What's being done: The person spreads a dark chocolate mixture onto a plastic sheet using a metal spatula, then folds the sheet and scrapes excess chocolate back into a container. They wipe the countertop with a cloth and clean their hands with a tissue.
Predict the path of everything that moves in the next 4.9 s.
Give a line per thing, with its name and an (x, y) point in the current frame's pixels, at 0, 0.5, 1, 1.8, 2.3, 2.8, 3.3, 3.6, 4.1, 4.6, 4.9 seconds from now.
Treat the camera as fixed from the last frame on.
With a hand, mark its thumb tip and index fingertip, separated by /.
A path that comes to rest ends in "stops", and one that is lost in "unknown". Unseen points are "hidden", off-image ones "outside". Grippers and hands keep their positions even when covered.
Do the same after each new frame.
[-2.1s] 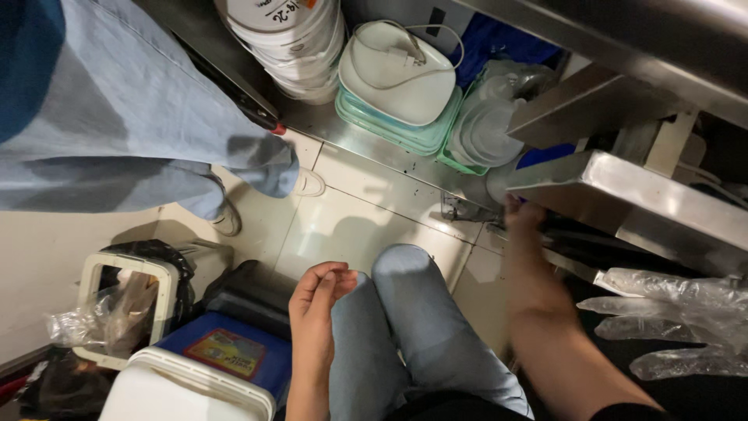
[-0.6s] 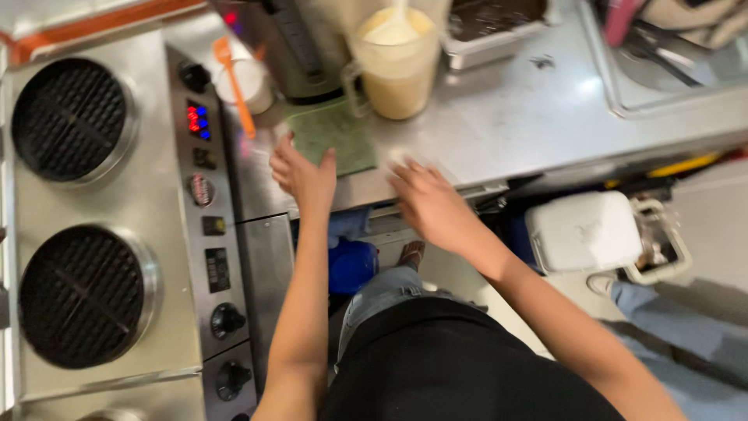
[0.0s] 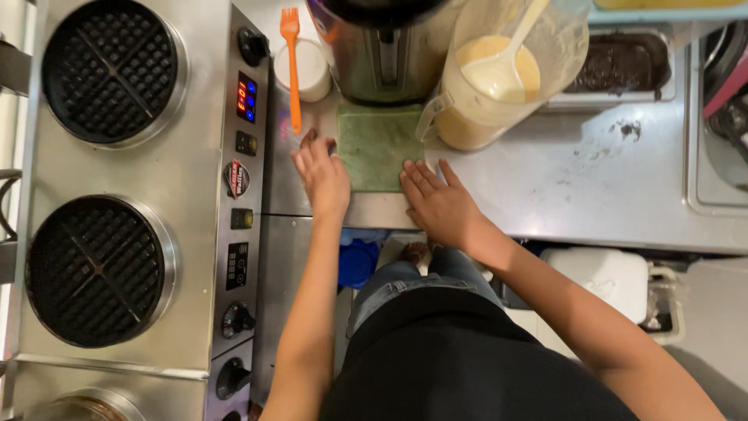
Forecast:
green cloth: (379, 149) (379, 149) (379, 149) (379, 149) (374, 160) (373, 167) (382, 179) (381, 181) (385, 172) (382, 168) (379, 177)
left hand: (339, 151)/(328, 134) (354, 166)/(343, 147) (329, 184)/(324, 173) (348, 180)/(339, 165) (389, 146)/(360, 154) (375, 137)/(338, 141) (379, 152)/(349, 144) (393, 162)/(359, 140) (384, 149)/(362, 122) (388, 185)/(389, 163) (403, 159)/(377, 153)
right hand: (411, 209)/(405, 173) (435, 178)/(419, 156) (456, 42)/outside (467, 58)/outside (483, 93)/(485, 40) (398, 250)/(388, 208) (403, 250)/(389, 213) (408, 213)/(402, 173) (412, 203)/(405, 165) stops

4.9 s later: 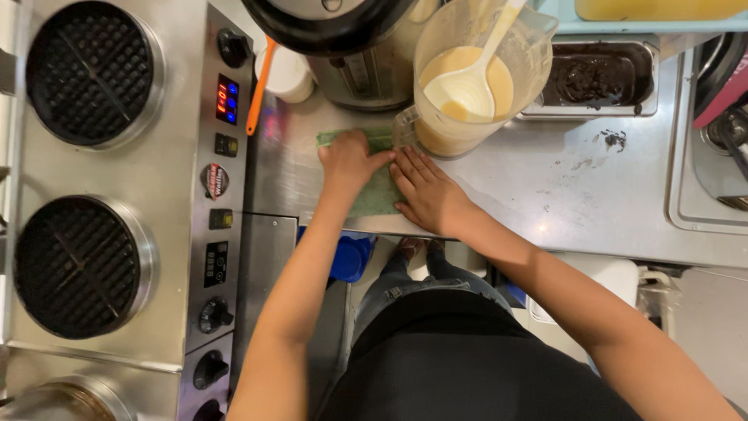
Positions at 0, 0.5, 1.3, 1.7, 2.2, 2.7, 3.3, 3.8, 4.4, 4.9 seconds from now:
green cloth: (367, 175) (369, 170) (571, 175) (675, 145) (718, 99) (710, 145) outside outside (727, 194) (690, 163)
left hand: (391, 156)/(365, 150) (379, 159)/(372, 135) (583, 216)/(610, 164) (679, 184)/(717, 130) (724, 142)/(746, 81) (726, 185)/(736, 125) outside outside (706, 227)/outside (692, 188)/(718, 153)
right hand: (397, 205)/(394, 163) (403, 207)/(398, 168) (664, 254)/(655, 244) (656, 307)/(648, 293) (673, 323)/(666, 310) (739, 320)/(725, 305) (741, 372)/(731, 356) (739, 396)/(732, 380) outside outside

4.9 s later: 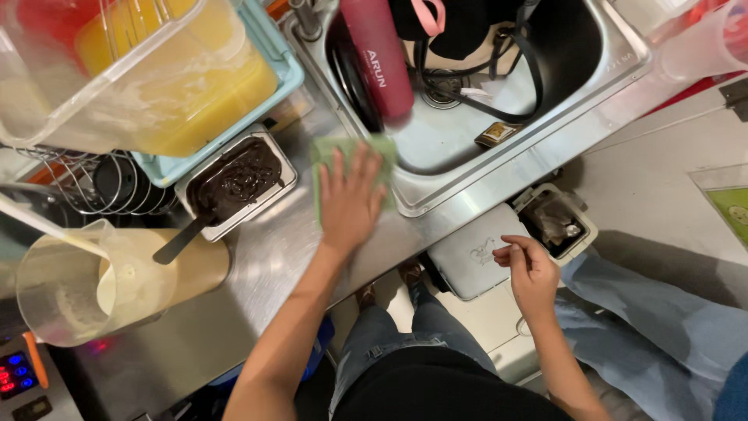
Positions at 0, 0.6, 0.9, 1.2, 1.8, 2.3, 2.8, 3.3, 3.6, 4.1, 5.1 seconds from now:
green cloth: (354, 178) (328, 144) (323, 113) (341, 130) (411, 214) (302, 253) (288, 292) (83, 415) (142, 355) (193, 374) (313, 179)
metal pan of chocolate with spatula: (236, 181) (236, 181) (236, 181) (236, 181) (236, 181) (236, 181) (236, 181) (229, 195) (232, 190) (292, 193) (401, 242)
left hand: (379, 186)/(370, 151) (360, 148)/(342, 117) (357, 120)/(338, 89) (372, 131)/(356, 100) (437, 248)/(440, 207) (335, 256)/(312, 222) (324, 301)/(293, 272) (124, 373)/(74, 375) (172, 340)/(137, 326) (236, 356)/(194, 338) (340, 209)/(337, 168)
right hand: (514, 243)/(504, 237) (471, 236)/(462, 231) (473, 239)/(464, 234) (500, 256)/(490, 250) (493, 257)/(482, 251) (427, 243)/(416, 237) (304, 214)/(291, 164) (250, 225)/(232, 172) (254, 221)/(236, 169) (309, 231)/(312, 168) (416, 287)/(443, 210)

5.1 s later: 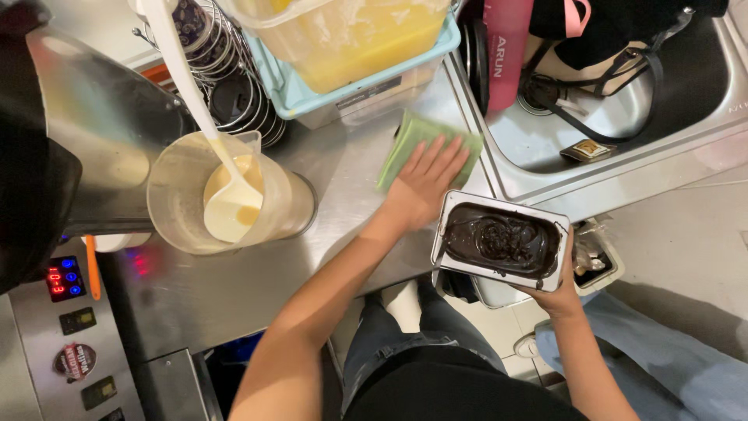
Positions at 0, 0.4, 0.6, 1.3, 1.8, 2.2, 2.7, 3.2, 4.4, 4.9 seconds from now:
green cloth: (429, 157) (388, 131) (383, 194) (371, 205) (348, 268) (342, 265) (341, 293) (184, 332) hidden hidden
metal pan of chocolate with spatula: (501, 239) (504, 240) (502, 240) (499, 242) (465, 198) (450, 191) (449, 187) (411, 170) (410, 148) (410, 148)
left hand: (445, 192)/(458, 152) (418, 146)/(412, 108) (408, 207)/(406, 169) (397, 208)/(384, 172) (373, 264)/(367, 229) (354, 242)/(346, 222) (307, 269)/(330, 252) (257, 288)/(236, 263) (434, 281)/(446, 265) (492, 255)/(501, 244)
right hand: (506, 286)/(553, 218) (510, 286)/(559, 216) (510, 283)/(559, 213) (502, 287)/(540, 224) (468, 244)/(514, 184) (452, 236)/(487, 178) (446, 233)/(487, 178) (412, 212)/(445, 159) (743, 161)/outside outside

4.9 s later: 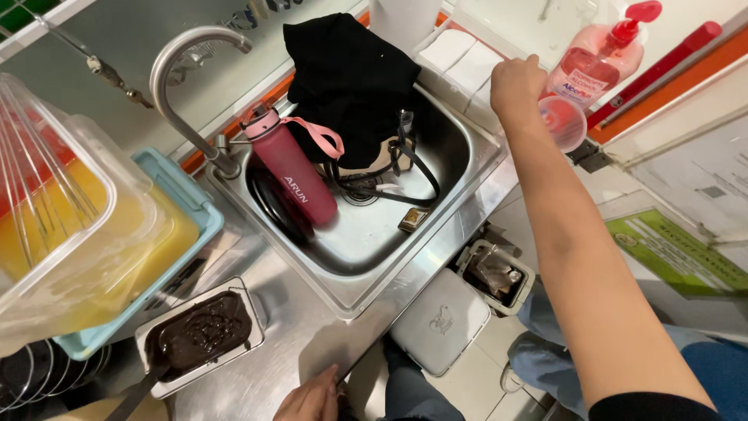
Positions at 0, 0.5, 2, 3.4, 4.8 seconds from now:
metal pan of chocolate with spatula: (200, 336) (200, 336) (188, 350) (183, 358) (143, 405)
white tissue: hidden (508, 55) outside (191, 383) (219, 398)
left hand: (329, 382)/(330, 366) (321, 372)/(323, 355) outside (185, 394)/(182, 376) outside
right hand: (505, 84)/(505, 82) (499, 75)/(499, 76) (226, 376)/(199, 316) (261, 351)/(236, 317) (240, 371)/(230, 358)

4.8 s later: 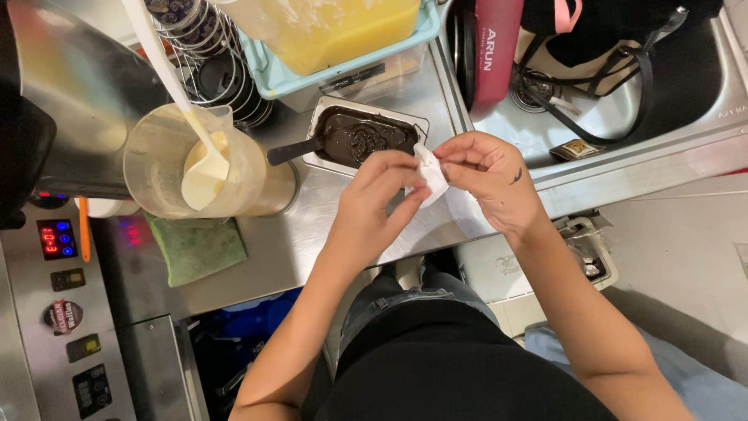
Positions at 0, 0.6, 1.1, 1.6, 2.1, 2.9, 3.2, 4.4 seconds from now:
metal pan of chocolate with spatula: (366, 138) (366, 138) (367, 128) (363, 132) (357, 131) stops
white tissue: (429, 174) (386, 174) (409, 172) (426, 151) (437, 113) (462, 119) (628, 201) (697, 311)
left hand: (431, 196)/(419, 179) (381, 174)/(383, 160) (394, 185)/(401, 168) (415, 160)/(408, 155) (428, 128)/(428, 120) (444, 115)/(445, 108) (609, 198)/(615, 190) outside
right hand: (444, 168)/(439, 152) (434, 177)/(439, 119) (391, 174)/(408, 121) (395, 177)/(403, 132) (393, 176)/(407, 130) (495, 191)/(505, 161) (594, 281)/(603, 267) (631, 303)/(644, 294)

